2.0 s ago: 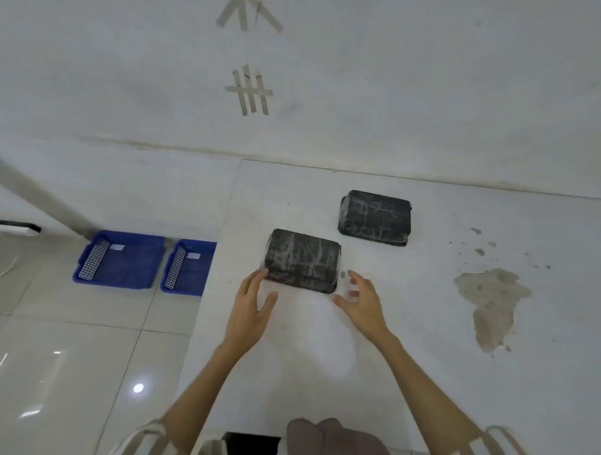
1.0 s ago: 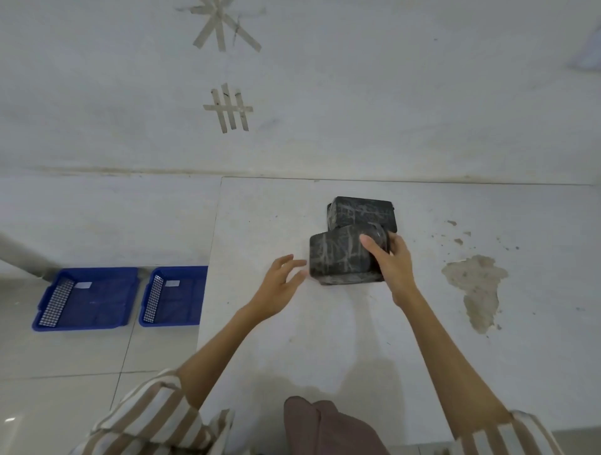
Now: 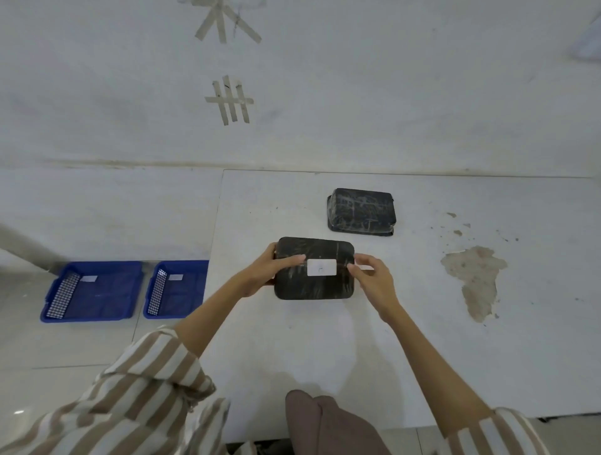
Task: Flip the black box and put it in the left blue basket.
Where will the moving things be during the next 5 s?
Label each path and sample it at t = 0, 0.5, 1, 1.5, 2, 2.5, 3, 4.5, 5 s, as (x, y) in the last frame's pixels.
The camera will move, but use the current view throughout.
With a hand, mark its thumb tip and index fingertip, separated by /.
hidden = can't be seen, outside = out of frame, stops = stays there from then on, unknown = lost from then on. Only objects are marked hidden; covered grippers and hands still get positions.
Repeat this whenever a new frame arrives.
black box labeled A: (315, 268) (305, 262) (288, 263) (132, 247) outside outside outside (110, 286) (111, 283)
left hand: (304, 257)/(292, 246) (292, 243)/(289, 246) (268, 250)/(260, 251) (92, 236)/(93, 237) outside outside outside (106, 293)/(103, 277) (50, 277)/(58, 267)
right hand: (350, 264)/(353, 256) (340, 264)/(340, 263) (343, 243)/(340, 246) (200, 208)/(198, 210) (23, 237)/(34, 238) outside (6, 262)/(17, 260) (109, 294)/(113, 291) (66, 278)/(74, 275)

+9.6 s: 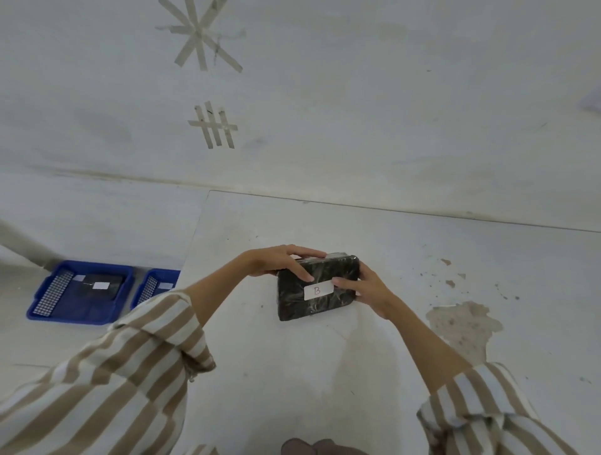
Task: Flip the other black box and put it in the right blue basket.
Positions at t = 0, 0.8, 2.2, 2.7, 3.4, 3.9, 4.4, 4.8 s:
black box labeled B: (317, 287) (319, 267) (223, 259) (64, 312) (103, 260) (173, 304) (181, 304) (175, 305)
left hand: (312, 280)/(328, 258) (274, 280)/(276, 269) (145, 313)/(150, 300) outside (29, 258)/(50, 266) (130, 305)/(136, 308) (156, 300)/(166, 302) (160, 304)/(161, 298)
right hand: (331, 281)/(337, 264) (334, 261)/(349, 262) (235, 259)/(252, 262) (60, 313)/(93, 310) (101, 256)/(123, 259) (173, 305)/(182, 304) (181, 306)/(192, 304) (180, 305)/(197, 303)

